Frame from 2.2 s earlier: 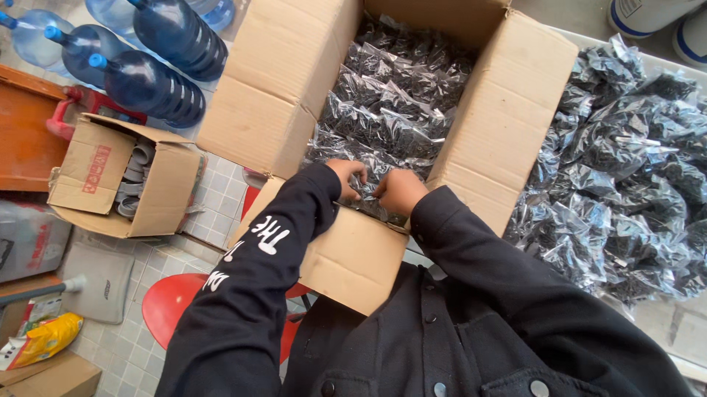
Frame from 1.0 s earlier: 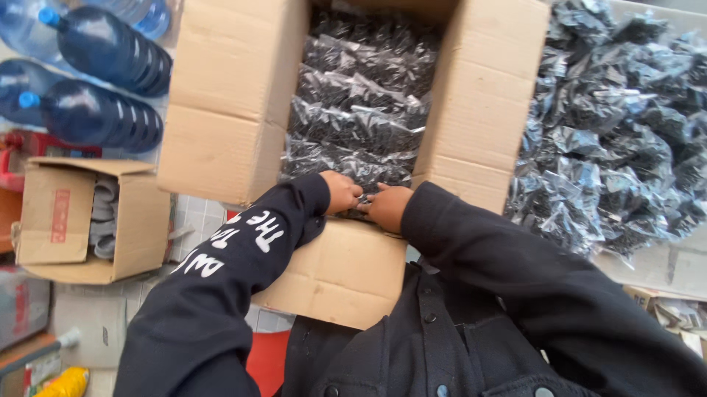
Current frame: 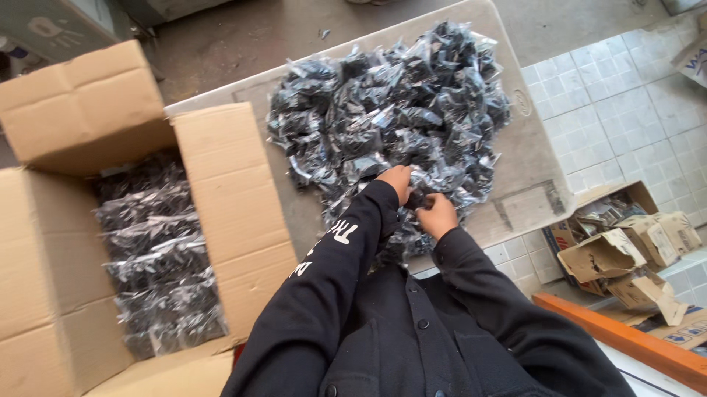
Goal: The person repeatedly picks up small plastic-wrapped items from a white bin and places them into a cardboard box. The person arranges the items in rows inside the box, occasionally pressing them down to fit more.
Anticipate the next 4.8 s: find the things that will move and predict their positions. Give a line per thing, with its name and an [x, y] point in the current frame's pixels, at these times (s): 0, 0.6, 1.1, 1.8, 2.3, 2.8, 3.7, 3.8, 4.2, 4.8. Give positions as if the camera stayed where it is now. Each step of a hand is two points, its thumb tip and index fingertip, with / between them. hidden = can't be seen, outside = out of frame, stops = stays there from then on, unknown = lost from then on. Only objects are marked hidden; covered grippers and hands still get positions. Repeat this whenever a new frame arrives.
clear plastic packet of black parts: [418, 195] [405, 180] [391, 182] [187, 287] [216, 302] [226, 307] [243, 279] [244, 274] hidden hidden
left hand: [418, 190]/[418, 170] [415, 194]/[399, 179] [403, 189]/[386, 172] [197, 308]/[188, 286] [231, 318]/[221, 316] [235, 308]/[227, 314] [249, 309]/[249, 305] [249, 307]/[249, 301] [274, 258]/[267, 240] [465, 192]/[455, 172]
right hand: [416, 213]/[426, 200] [401, 199]/[412, 186] [400, 190]/[408, 177] [197, 293]/[182, 276] [225, 297]/[229, 295] [221, 294]/[211, 282] [261, 311]/[254, 304] [261, 314]/[257, 303] [283, 256]/[267, 243] [462, 195]/[472, 181]

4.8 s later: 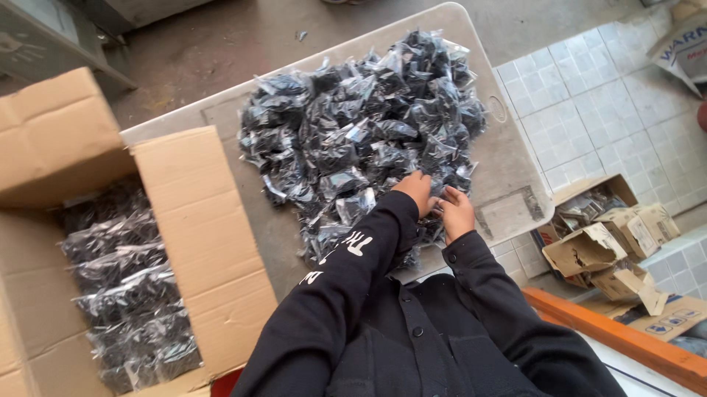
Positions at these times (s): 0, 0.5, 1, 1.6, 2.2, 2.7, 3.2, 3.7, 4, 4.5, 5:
clear plastic packet of black parts: [436, 196] [429, 192] [421, 192] [337, 202] [132, 223] [13, 230] [55, 220] hidden hidden hidden hidden
left hand: [441, 201]/[431, 181] [428, 202]/[426, 188] [434, 212]/[426, 195] [352, 211]/[336, 184] [146, 237]/[111, 221] [39, 227]/outside [95, 230]/[68, 214] [101, 226]/[66, 210] [126, 225]/[96, 195] [341, 178]/[336, 141] [398, 146]/[400, 110]
right hand: [439, 203]/[449, 188] [420, 203]/[433, 185] [415, 197]/[426, 181] [343, 218]/[342, 189] [162, 234]/[142, 204] [42, 246]/outside [73, 233]/[28, 219] [84, 234]/[41, 212] [98, 223]/[59, 200] [340, 158]/[319, 136] [395, 132]/[390, 107]

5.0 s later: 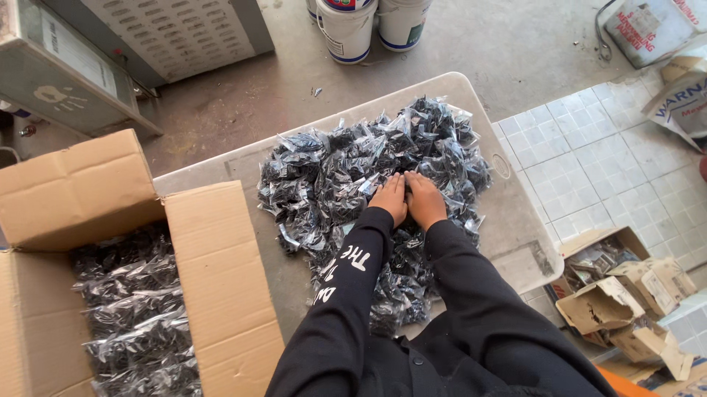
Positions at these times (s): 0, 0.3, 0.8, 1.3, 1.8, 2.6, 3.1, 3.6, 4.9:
clear plastic packet of black parts: hidden [403, 190] [400, 196] [381, 203] [274, 230] [83, 262] [100, 265] hidden hidden
left hand: [408, 204]/[410, 171] [405, 196]/[408, 168] [402, 196]/[406, 180] [387, 214]/[386, 183] [283, 253]/[275, 228] [102, 274]/[94, 250] [128, 273]/[91, 256] [132, 272]/[106, 250] [464, 186]/[463, 161]
right hand: [405, 191]/[401, 168] [402, 187]/[398, 177] [398, 204]/[394, 181] [383, 199]/[383, 196] [277, 220]/[278, 202] [91, 276]/[64, 242] [129, 274]/[85, 255] [118, 273]/[85, 254] [451, 189]/[468, 172]

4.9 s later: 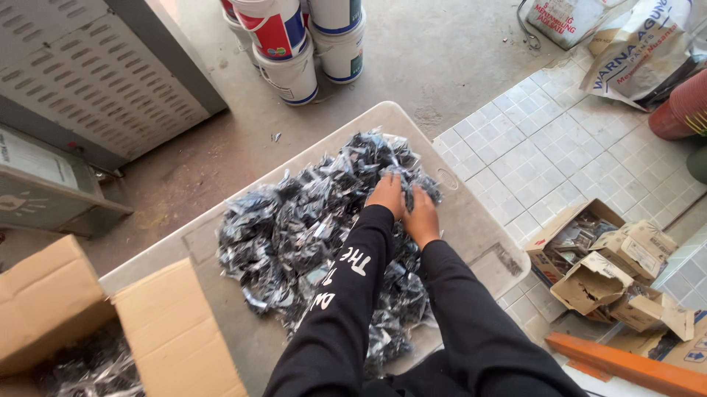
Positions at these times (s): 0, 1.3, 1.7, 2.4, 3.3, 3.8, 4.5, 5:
clear plastic packet of black parts: [407, 190] [260, 245] [89, 375] [58, 371] hidden hidden hidden hidden
left hand: [409, 195]/[403, 171] [274, 245]/[251, 226] [79, 378]/[75, 365] [40, 361]/[45, 365] [91, 358]/[80, 330] [146, 297]/[125, 276] [388, 217]/[381, 188] [376, 212]/[369, 205]
right hand: [397, 201]/[411, 181] [265, 248]/[270, 228] [94, 380]/[102, 347] [53, 368]/[56, 330] [88, 370]/[73, 347] [136, 313]/[108, 292] [390, 211]/[377, 194] [368, 211]/[369, 189]

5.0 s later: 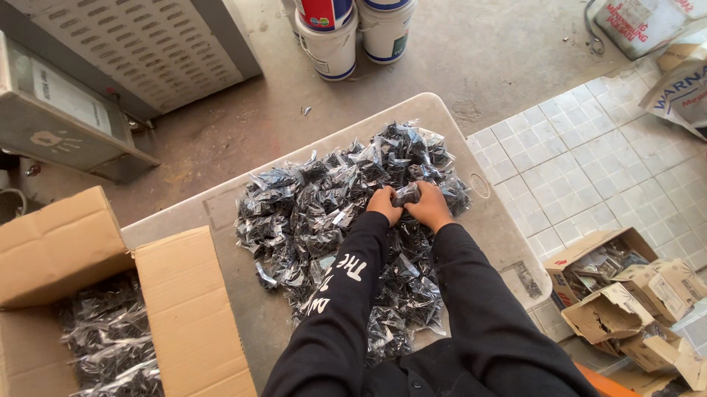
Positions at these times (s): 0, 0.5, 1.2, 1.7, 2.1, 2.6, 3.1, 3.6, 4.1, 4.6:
clear plastic packet of black parts: [405, 195] [342, 207] [116, 338] [130, 282] hidden hidden hidden hidden hidden hidden
clear plastic packet of black parts: hidden hidden hidden hidden hidden hidden hidden [396, 211] [387, 209] [319, 213]
left hand: [408, 206]/[402, 197] [354, 213]/[345, 206] [131, 342]/[122, 335] [154, 309]/[133, 276] [155, 301]/[129, 275] [166, 295]/[139, 264] [298, 229]/[296, 197] [402, 223]/[388, 197] [391, 217]/[388, 209] [328, 214]/[319, 207]
right hand: [400, 204]/[404, 180] [331, 199]/[341, 201] [103, 361]/[92, 336] [117, 302]/[109, 282] [130, 302]/[114, 278] [107, 318]/[62, 297] [289, 241]/[269, 208] [399, 216]/[394, 194] [388, 218]/[387, 211] [313, 222]/[323, 192]

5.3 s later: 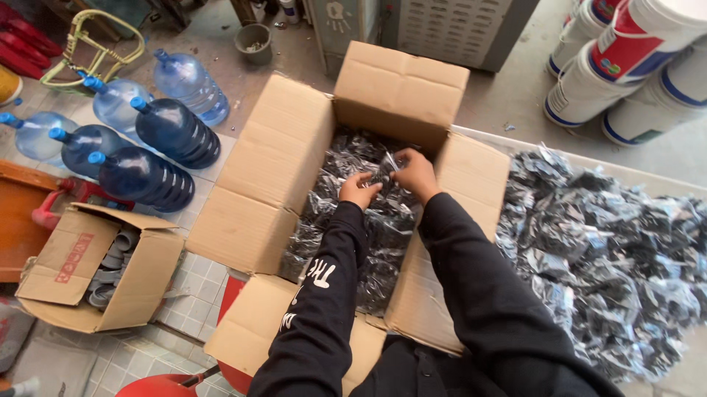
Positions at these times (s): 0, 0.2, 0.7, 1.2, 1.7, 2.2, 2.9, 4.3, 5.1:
clear plastic packet of black parts: [382, 172] [366, 175] [351, 165] hidden hidden hidden hidden hidden hidden
clear plastic packet of black parts: hidden hidden hidden hidden hidden hidden [663, 249] [359, 189] [361, 186]
left hand: [392, 181]/[377, 168] [366, 177]/[353, 158] [347, 175]/[346, 143] [354, 179]/[348, 148] [430, 157]/[434, 127] [611, 267]/[623, 233] [667, 259]/[659, 230] [366, 183]/[350, 170] [365, 190]/[365, 165]
right hand: [379, 177]/[386, 154] [368, 180]/[376, 174] [357, 166]/[362, 154] [351, 179]/[346, 157] [437, 154]/[436, 125] [630, 261]/[636, 233] [652, 248]/[667, 246] [361, 195]/[359, 179] [366, 203]/[361, 176]

